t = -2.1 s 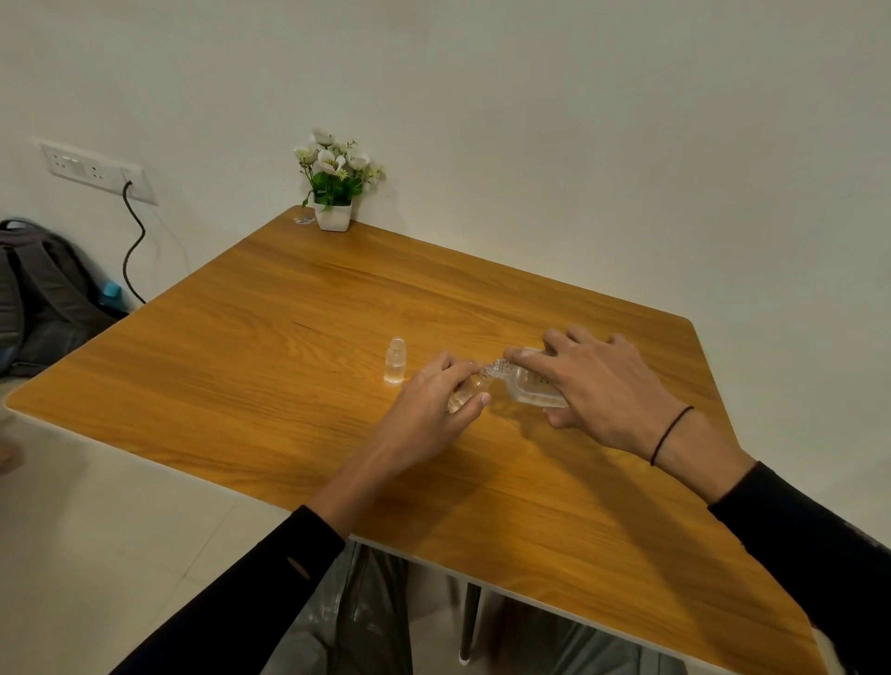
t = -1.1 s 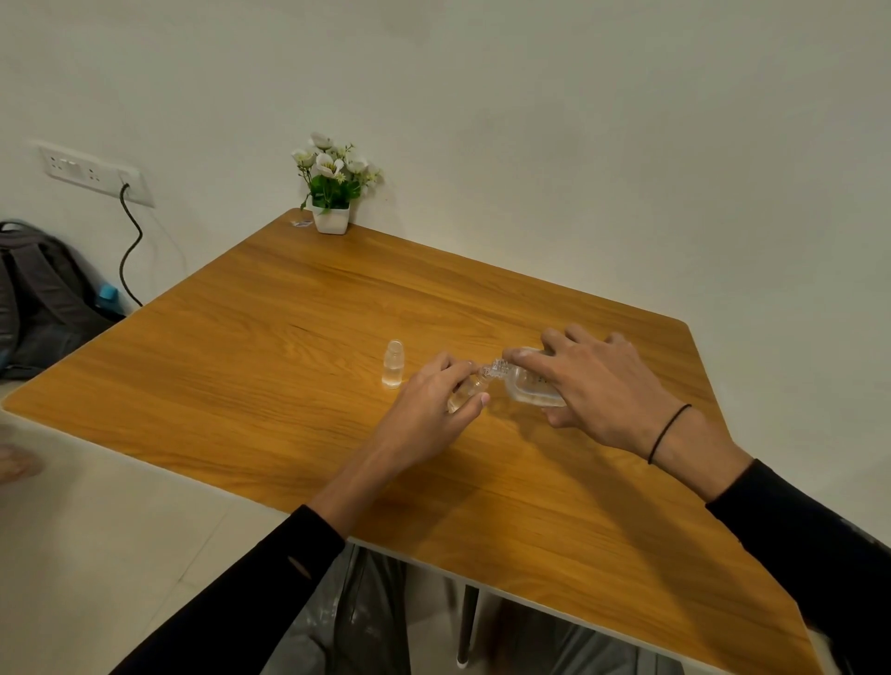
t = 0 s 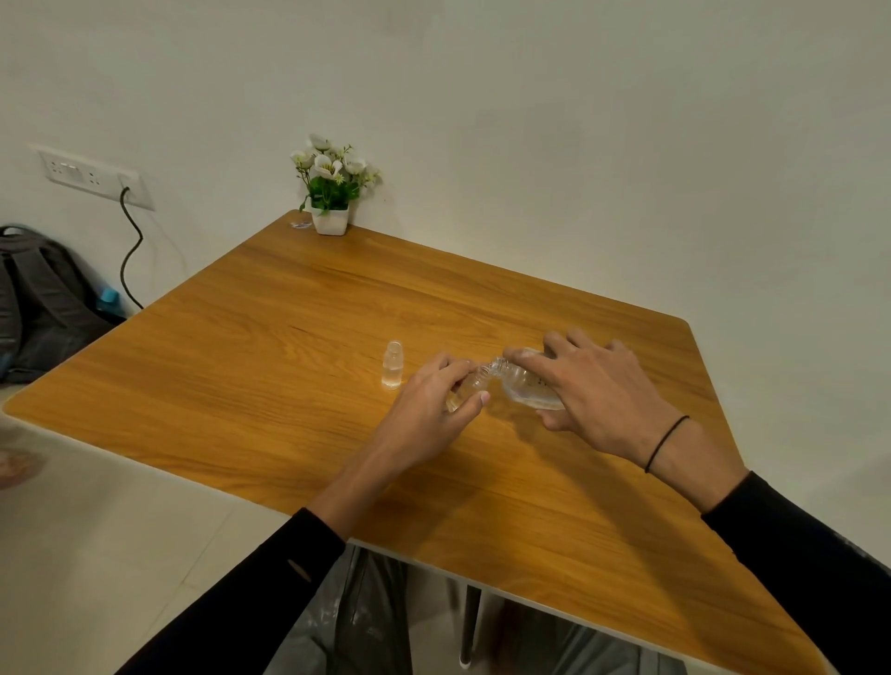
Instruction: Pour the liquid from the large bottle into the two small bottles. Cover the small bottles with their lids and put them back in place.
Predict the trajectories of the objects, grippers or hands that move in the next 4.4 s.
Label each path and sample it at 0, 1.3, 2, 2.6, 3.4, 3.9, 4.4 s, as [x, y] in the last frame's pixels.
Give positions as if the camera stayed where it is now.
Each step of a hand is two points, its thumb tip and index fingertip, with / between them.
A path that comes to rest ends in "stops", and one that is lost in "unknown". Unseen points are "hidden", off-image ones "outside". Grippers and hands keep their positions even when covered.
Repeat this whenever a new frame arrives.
large clear bottle with label: [543, 383] [480, 342] stops
small clear bottle: [466, 390] [457, 407] [481, 413] [525, 431] [523, 435] [529, 429] [534, 431]
small light blue cap: hidden hidden [577, 405] [538, 413] [530, 416] [533, 411] [541, 410]
left hand: [484, 393]/[484, 376] [461, 416]/[461, 383] [481, 430]/[481, 399] [523, 444]/[526, 420] [526, 446]/[528, 422] [527, 441]/[532, 425] [434, 394]/[416, 377]
right hand: [535, 416]/[511, 344] [517, 368]/[553, 334] [565, 411]/[567, 397] [539, 418]/[525, 410] [536, 419]/[530, 413] [548, 411]/[541, 411] [555, 395]/[570, 366]

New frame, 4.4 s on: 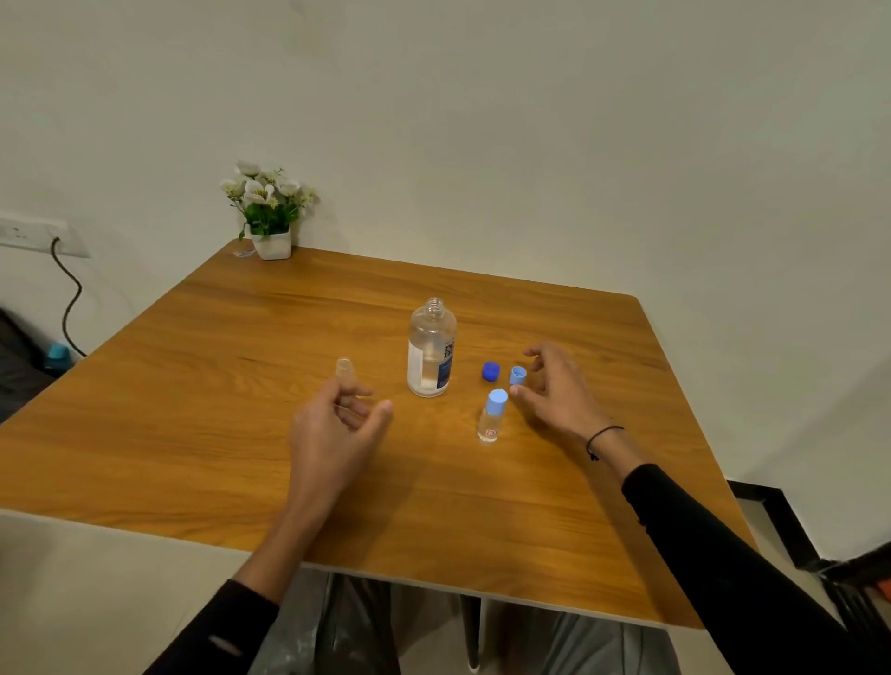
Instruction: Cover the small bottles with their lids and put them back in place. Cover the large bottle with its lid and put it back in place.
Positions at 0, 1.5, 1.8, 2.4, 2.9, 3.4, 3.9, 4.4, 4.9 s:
small clear bottle: [490, 423] [490, 423] [490, 423] [490, 423] [489, 423] [599, 339] [594, 278] stops
small clear bottle: [347, 377] [452, 408] [455, 410] [456, 411] [453, 418] [559, 337] [573, 277] stops
small light blue cap: [497, 401] [497, 401] [497, 401] [497, 401] [496, 401] [608, 320] [601, 261] stops
small light blue cap: [518, 376] [462, 384] [465, 386] [467, 390] [457, 395] [566, 318] [579, 259] stops
left hand: [387, 405]/[367, 391] [473, 412]/[458, 391] [478, 414]/[468, 394] [478, 414]/[463, 405] [463, 426]/[459, 398] [564, 346]/[560, 329] [580, 281]/[569, 279] [590, 317]/[575, 304] [464, 391]/[447, 386]
right hand: [511, 387]/[523, 357] [459, 409]/[448, 369] [461, 402]/[462, 382] [453, 396]/[481, 388] [481, 441]/[490, 405] [589, 344]/[599, 337] [585, 279]/[596, 283] [584, 325]/[591, 311] [476, 376]/[471, 354]

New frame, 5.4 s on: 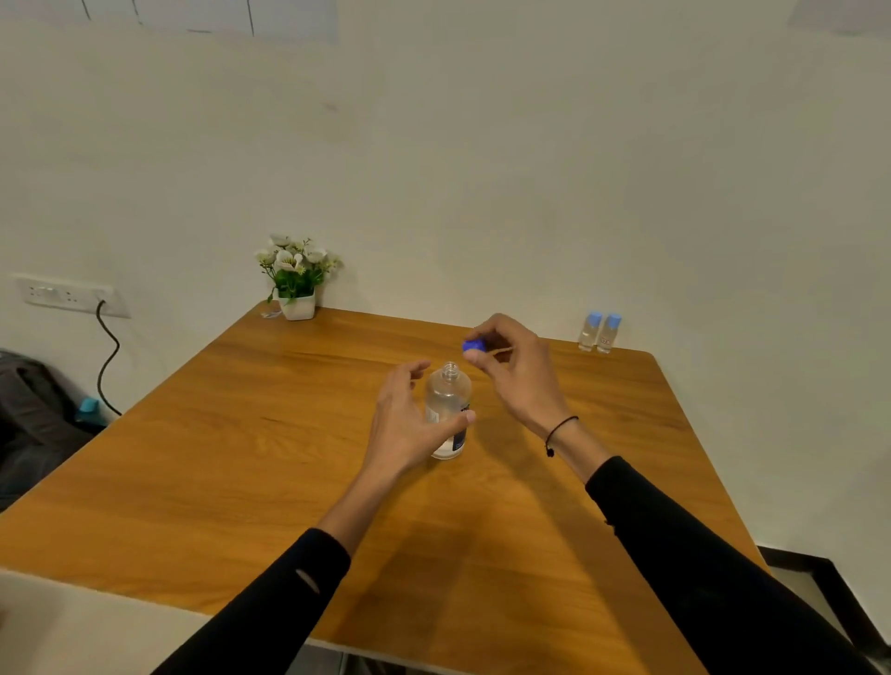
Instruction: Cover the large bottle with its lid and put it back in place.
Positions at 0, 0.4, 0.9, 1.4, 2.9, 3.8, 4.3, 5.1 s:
dark blue cap: [475, 347] [448, 365] stops
left hand: [472, 415]/[427, 360] [471, 407]/[444, 366] [473, 409]/[447, 371] stops
right hand: [465, 351]/[469, 344] [446, 368]/[441, 370] [453, 365]/[454, 363] [438, 369]/[455, 352] [440, 375]/[454, 353] [441, 359]/[461, 355] [449, 367]/[439, 354] [458, 362]/[455, 359]

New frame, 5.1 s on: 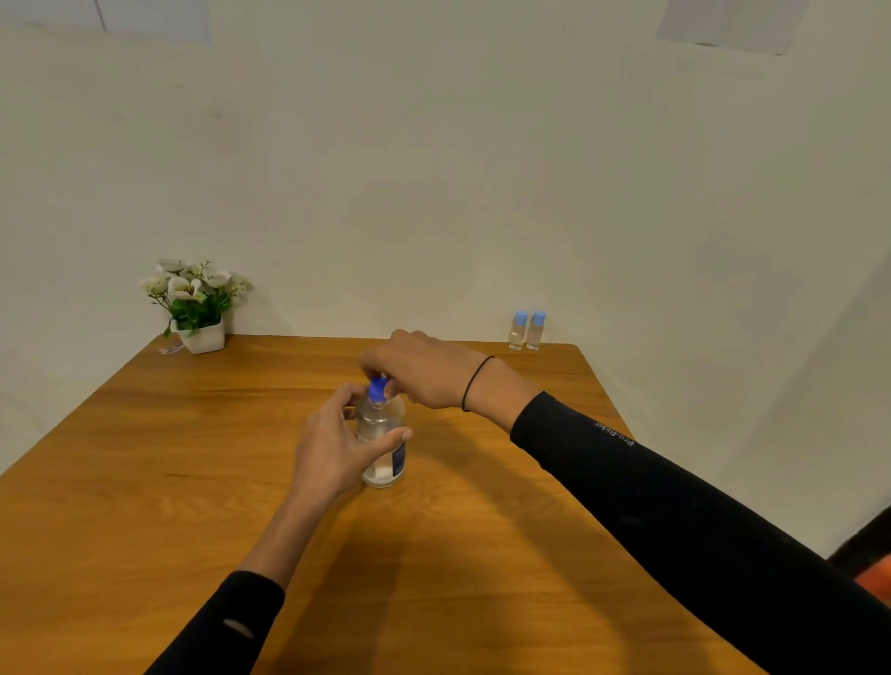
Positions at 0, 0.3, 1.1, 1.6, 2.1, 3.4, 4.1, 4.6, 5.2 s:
large clear bottle with label: [381, 440] [381, 439] [382, 440] [381, 440] [381, 439] [380, 439] [379, 440] [380, 437] [278, 356]
dark blue cap: [377, 388] [379, 387] [378, 386] [378, 388] [378, 384] [378, 387] [378, 389] [382, 387] [272, 312]
left hand: [412, 432]/[376, 397] [413, 431]/[375, 396] [412, 432]/[375, 398] [412, 431]/[376, 396] [409, 431]/[377, 400] [411, 429]/[373, 394] [411, 430]/[373, 396] [402, 455]/[366, 411] [294, 371]/[271, 343]
right hand: [387, 384]/[382, 382] [383, 385]/[375, 382] [365, 390]/[390, 369] [386, 383]/[376, 382] [356, 391]/[385, 368] [366, 409]/[386, 366] [372, 408]/[379, 363] [373, 419]/[384, 354] [386, 450]/[378, 409]

